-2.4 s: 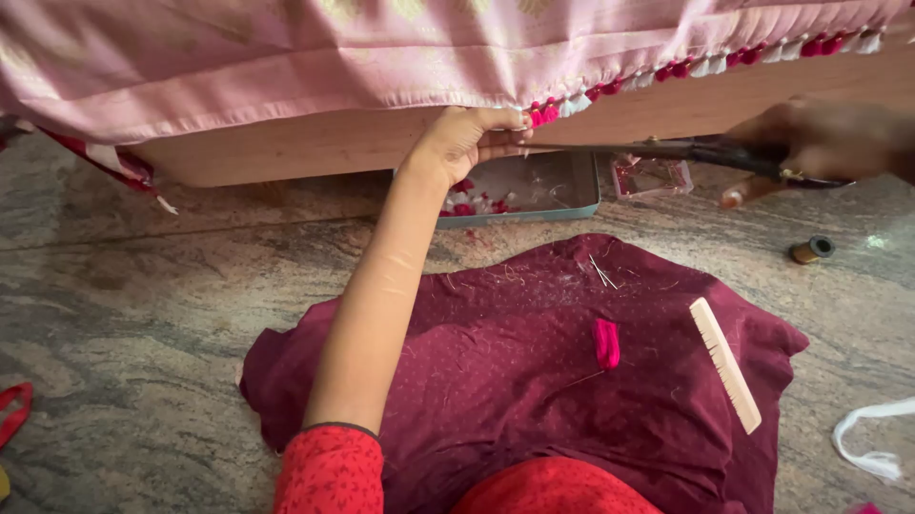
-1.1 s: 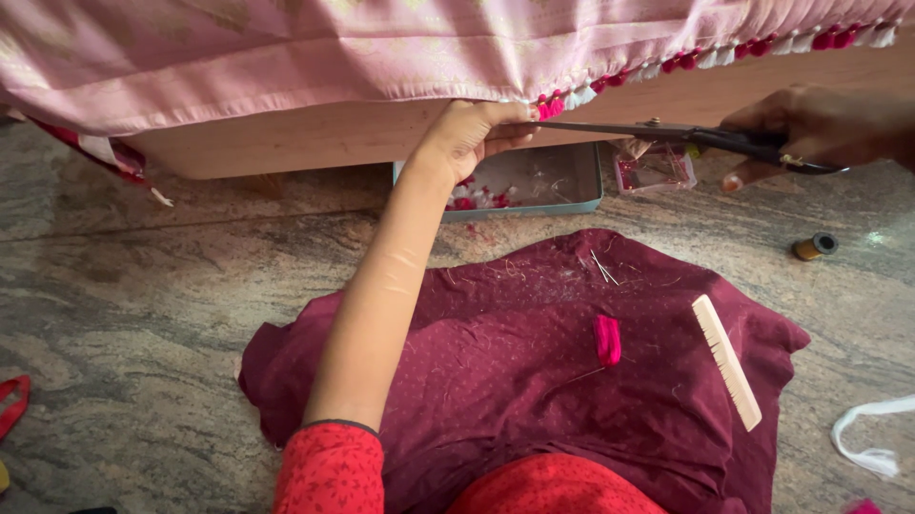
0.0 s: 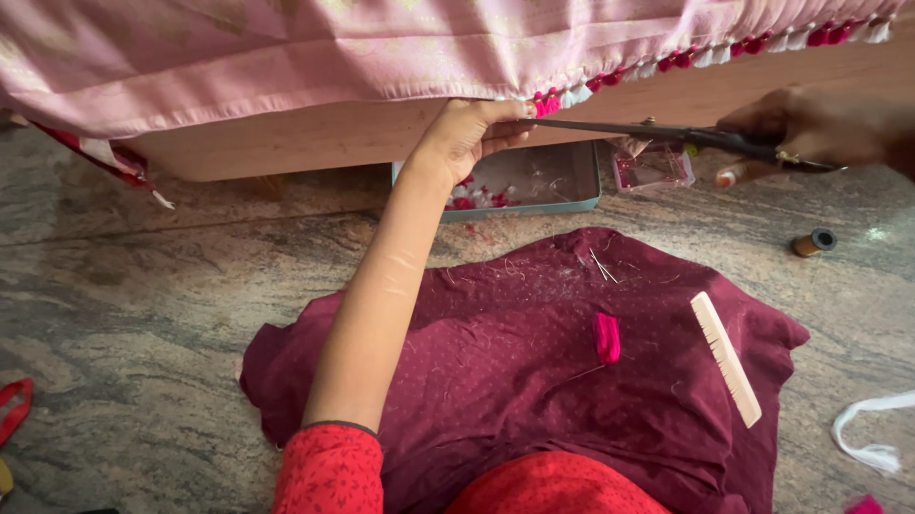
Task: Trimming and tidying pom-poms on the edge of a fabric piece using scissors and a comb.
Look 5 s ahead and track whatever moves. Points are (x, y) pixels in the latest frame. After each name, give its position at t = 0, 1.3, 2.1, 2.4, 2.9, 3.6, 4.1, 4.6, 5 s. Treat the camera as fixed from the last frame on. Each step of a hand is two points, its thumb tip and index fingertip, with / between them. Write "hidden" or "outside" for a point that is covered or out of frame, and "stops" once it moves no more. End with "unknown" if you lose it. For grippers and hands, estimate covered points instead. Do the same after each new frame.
large black-handled scissors: (683, 134) (679, 135) (609, 406) (606, 411) (641, 369) (683, 160) (687, 136) (678, 132) (676, 130)
left hand: (525, 106)/(526, 108) (523, 111)/(523, 110) (493, 89)/(500, 89) (493, 142)/(481, 112) (499, 97)/(494, 86) (510, 111)/(508, 109) stops
right hand: (718, 185)/(718, 163) (716, 189)/(733, 166) (641, 440)/(638, 416) (632, 454)/(630, 426) (665, 397)/(668, 385) (726, 213)/(713, 182) (741, 190)/(735, 150) (731, 190)/(727, 158) (733, 183)/(747, 159)

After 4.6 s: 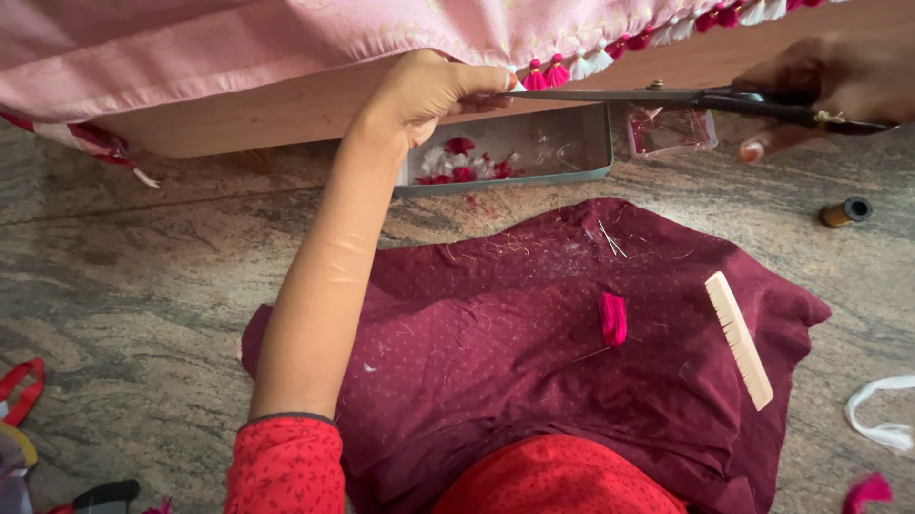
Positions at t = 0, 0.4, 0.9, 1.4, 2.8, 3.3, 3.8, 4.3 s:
right hand: (749, 162)/(747, 127) (752, 155)/(769, 128) (748, 169)/(739, 126) (749, 167)/(733, 117) (746, 156)/(768, 126) (743, 163)/(764, 138) (761, 161)/(765, 131) (754, 151)/(772, 127)

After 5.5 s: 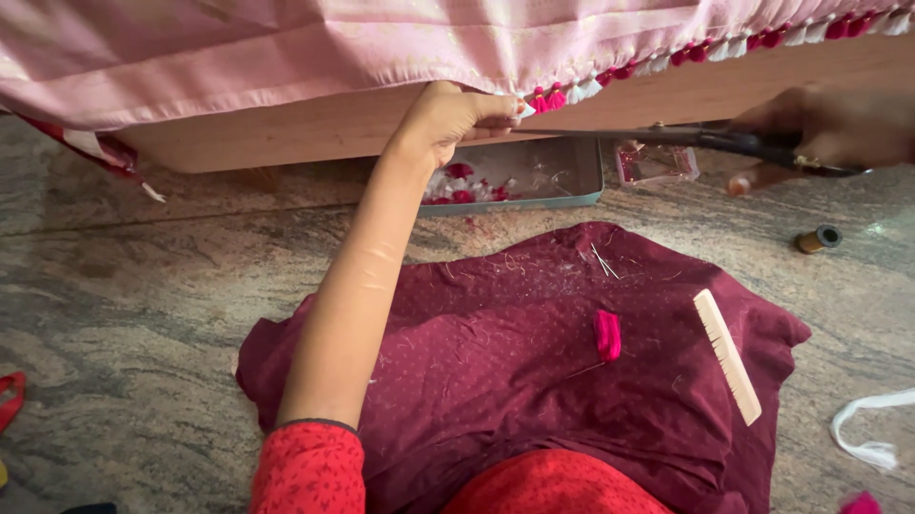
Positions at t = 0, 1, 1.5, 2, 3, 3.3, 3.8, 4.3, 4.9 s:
large black-handled scissors: (691, 137) (689, 144) (680, 132) (692, 152) (702, 190) (704, 163) (694, 135) (692, 128) hidden
left hand: (515, 106)/(513, 108) (514, 104)/(514, 110) (516, 104)/(516, 107) (521, 91)/(509, 89) (510, 90)/(507, 90) (517, 94)/(516, 98) (517, 94)/(518, 94) (520, 94)/(522, 91) (520, 79)/(521, 94)
right hand: (740, 187)/(735, 147) (731, 202)/(735, 181) (715, 187)/(753, 169) (728, 211)/(717, 172) (736, 236)/(746, 218) (742, 216)/(767, 201) (744, 191)/(721, 156) (745, 184)/(760, 158) (719, 239)/(715, 208)

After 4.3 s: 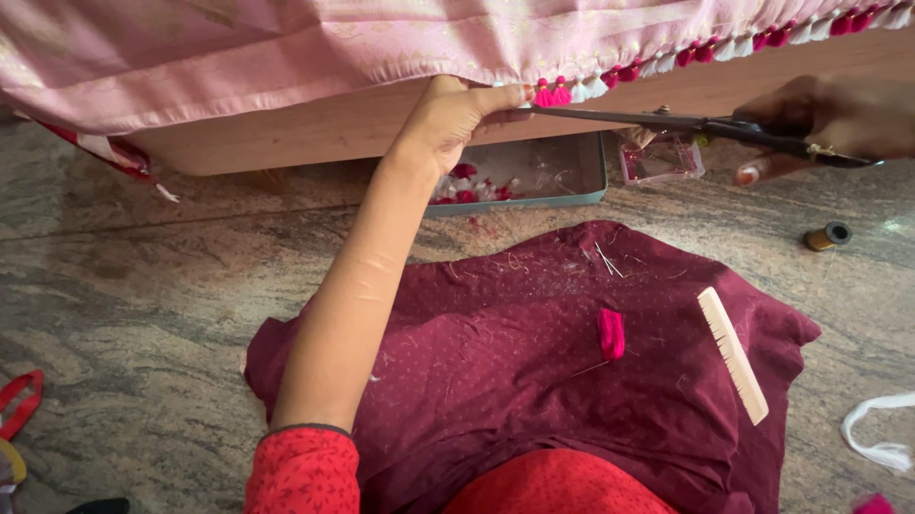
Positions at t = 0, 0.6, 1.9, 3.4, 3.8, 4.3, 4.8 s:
large black-handled scissors: (696, 126) hidden (604, 408) (604, 408) (604, 408) (637, 444) (655, 259)
pink silk fabric with tassel edge: (472, 41) (471, 41) (469, 38) (470, 12) (482, 16) (491, 2) outside
left hand: (523, 92)/(525, 89) (523, 77)/(524, 92) (510, 126)/(530, 138) (511, 122)/(508, 120) (517, 121)/(510, 123) (528, 119)/(541, 126) (535, 73)/(553, 76)
right hand: (750, 182)/(765, 156) (723, 236)/(719, 206) (515, 97)/(504, 121) (529, 127)/(529, 130) (575, 283)/(577, 287) (677, 470)/(671, 450) (628, 336)/(668, 337)

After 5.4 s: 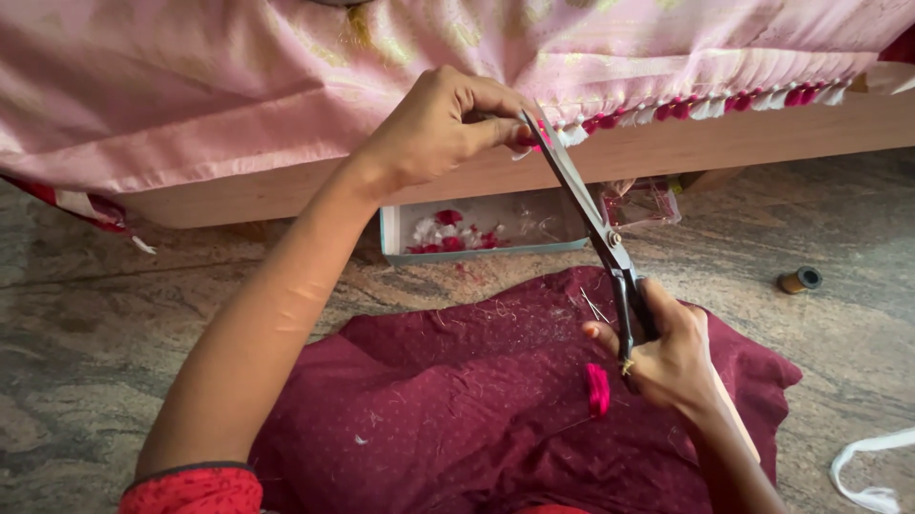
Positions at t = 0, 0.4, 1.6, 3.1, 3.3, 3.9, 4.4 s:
left hand: (524, 131)/(542, 125) (520, 135)/(537, 133) (518, 129)/(533, 124) (517, 139)/(529, 136) stops
right hand: (590, 328)/(639, 333) (584, 320)/(633, 326) (593, 326)/(650, 334) (612, 316)/(643, 323) (604, 327)/(662, 333) (603, 310)/(651, 322) (606, 325)/(664, 330)

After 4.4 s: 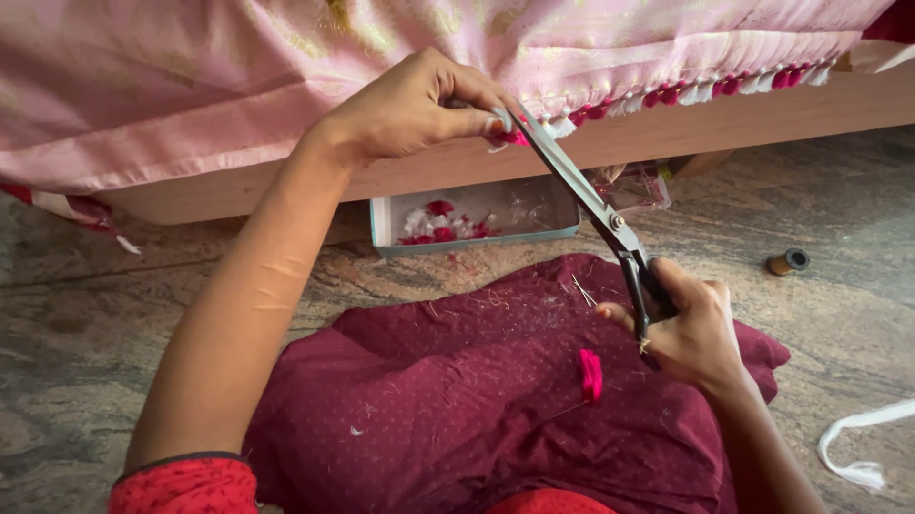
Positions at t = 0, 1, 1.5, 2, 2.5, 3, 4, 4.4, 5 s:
large black-handled scissors: (620, 236) (621, 234) (609, 225) (617, 377) (593, 444) (592, 441) (589, 437) stops
pink silk fabric with tassel edge: (463, 41) (466, 43) (466, 42) (455, 73) (452, 76) (448, 76) (449, 79) (456, 96) (462, 100)
left hand: (499, 129)/(520, 122) (500, 128)/(515, 126) (502, 131)/(517, 127) (489, 154)/(466, 140) (471, 121)/(487, 142) (481, 146)/(469, 164) (497, 136)/(511, 136) (515, 141)/(506, 135) (445, 117)/(456, 126)
right hand: (599, 313)/(657, 317) (601, 310)/(658, 315) (600, 290)/(641, 301) (620, 421)/(641, 394) (615, 490)/(621, 463) (611, 487)/(619, 458) (608, 484)/(619, 453) (614, 480)/(617, 447) (614, 478)/(615, 444)

